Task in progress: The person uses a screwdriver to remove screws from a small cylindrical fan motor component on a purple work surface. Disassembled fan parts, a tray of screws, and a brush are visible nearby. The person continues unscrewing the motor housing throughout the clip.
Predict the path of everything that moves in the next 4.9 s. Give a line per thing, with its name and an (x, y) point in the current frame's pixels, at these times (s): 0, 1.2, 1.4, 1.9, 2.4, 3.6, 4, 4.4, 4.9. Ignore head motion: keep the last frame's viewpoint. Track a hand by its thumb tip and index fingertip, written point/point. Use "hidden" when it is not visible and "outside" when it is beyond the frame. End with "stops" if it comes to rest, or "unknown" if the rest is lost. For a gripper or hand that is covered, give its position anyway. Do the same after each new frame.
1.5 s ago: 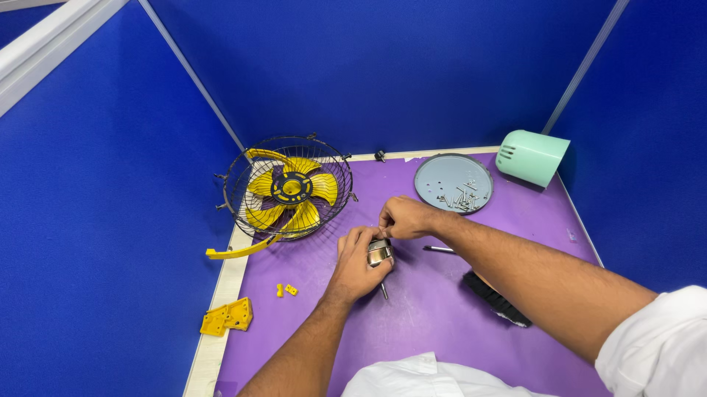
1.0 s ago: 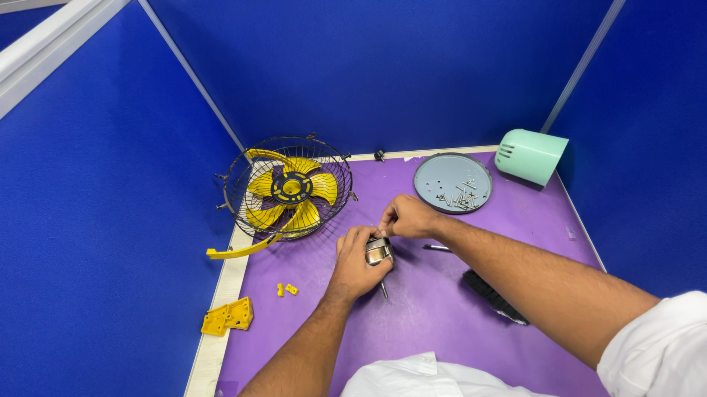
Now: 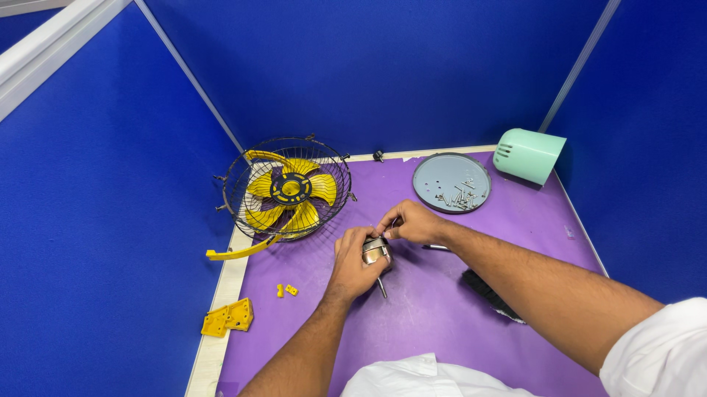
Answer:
red and black screwdriver: (444, 248) (444, 248) (444, 248) (444, 248) (444, 248) (449, 289) (437, 289) (429, 297) (432, 291)
right hand: (386, 236)/(375, 232) (386, 239)/(383, 234) (386, 239)/(383, 234) (386, 237)/(384, 234) (459, 239)/(456, 225) (470, 315)/(471, 301) (454, 316)/(456, 305) (443, 326)/(438, 326) (457, 303)/(440, 315)

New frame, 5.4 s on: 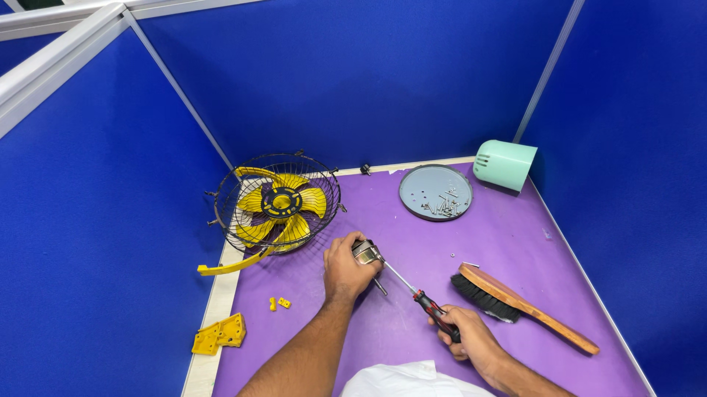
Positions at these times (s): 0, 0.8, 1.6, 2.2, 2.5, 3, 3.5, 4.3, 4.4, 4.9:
red and black screwdriver: (421, 298) (413, 297) (410, 294) (412, 287) (414, 285) (418, 274) (411, 281) stops
right hand: (446, 316)/(431, 325) (434, 318)/(420, 326) (427, 320)/(419, 308) (431, 314)/(428, 310) (433, 317)/(434, 302) (437, 293)/(434, 283) (427, 296)/(432, 300) (425, 299)/(429, 287) (425, 306)/(431, 287) (428, 289)/(426, 295)

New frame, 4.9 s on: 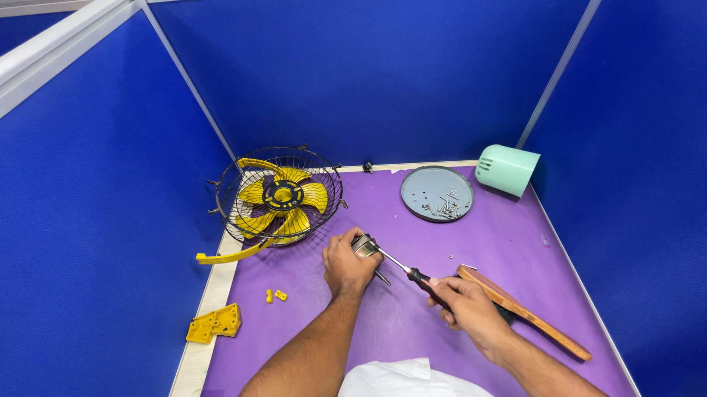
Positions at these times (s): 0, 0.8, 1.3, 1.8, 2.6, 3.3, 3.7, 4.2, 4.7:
red and black screwdriver: (418, 277) (419, 272) (417, 272) (418, 271) (417, 271) (412, 266) (408, 270) (412, 264) (412, 261)
left hand: (380, 258)/(362, 235) (380, 256)/(364, 236) (381, 255)/(363, 236) (380, 255)/(364, 236) (380, 255)/(362, 236) (372, 245)/(355, 226) stops
right hand: (430, 287)/(427, 292) (443, 275)/(436, 285) (430, 299)/(433, 274) (434, 282)/(441, 291) (448, 274)/(438, 285) (431, 295)/(435, 275) (431, 287)/(425, 285) (429, 287)/(434, 273) (428, 280)/(432, 273)

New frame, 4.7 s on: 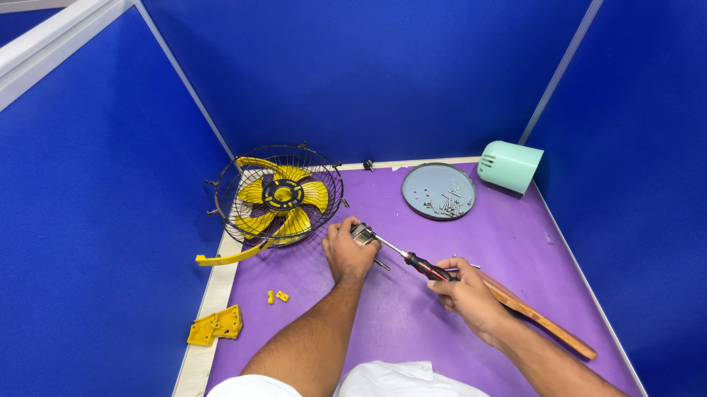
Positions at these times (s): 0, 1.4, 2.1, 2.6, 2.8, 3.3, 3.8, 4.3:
right hand: (431, 280)/(435, 272) (439, 264)/(440, 269) (436, 262)/(435, 269) (439, 271)/(446, 263) (440, 271)/(450, 264) (445, 272)/(455, 263) (451, 265)/(452, 261) (449, 267)/(446, 277)

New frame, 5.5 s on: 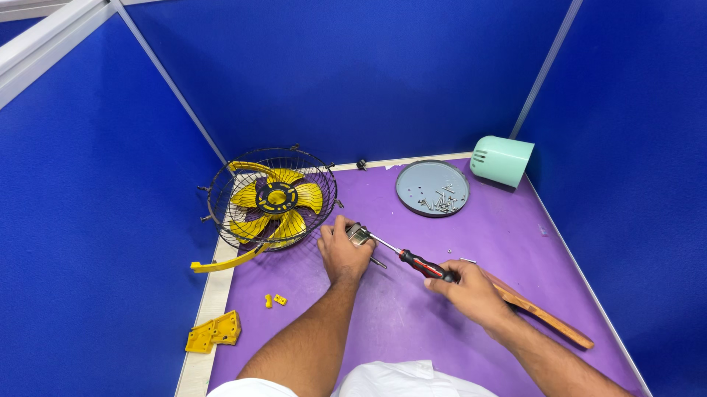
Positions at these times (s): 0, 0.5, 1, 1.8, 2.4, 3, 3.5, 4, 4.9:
red and black screwdriver: (410, 258) (412, 251) (414, 249) (416, 245) (414, 246) (414, 248) (413, 250) (414, 248) (413, 245)
right hand: (428, 281)/(433, 280) (438, 271)/(441, 267) (443, 265)/(443, 258) (448, 260)/(450, 251) (449, 255)/(442, 266) (437, 264)/(436, 253) (441, 256)/(440, 264) (440, 263)/(444, 250) (447, 248)/(444, 259)

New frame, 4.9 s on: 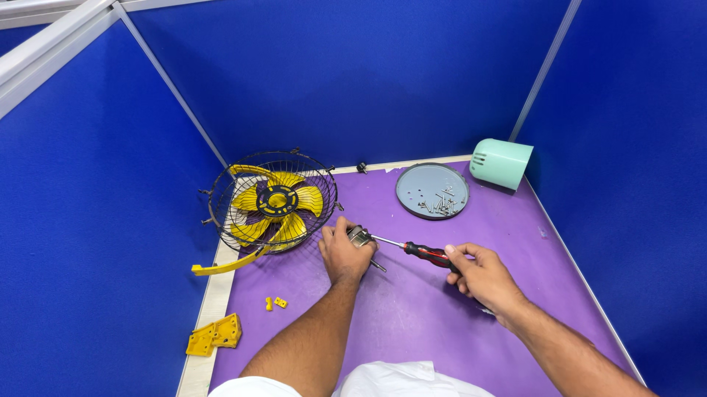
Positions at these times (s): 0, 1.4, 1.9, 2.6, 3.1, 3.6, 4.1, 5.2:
right hand: (447, 251)/(445, 263) (438, 263)/(441, 270) (435, 266)/(429, 265) (440, 251)/(428, 280) (435, 261)/(435, 276) (432, 275)/(438, 263) (438, 272)/(438, 267) (439, 272)/(440, 266)

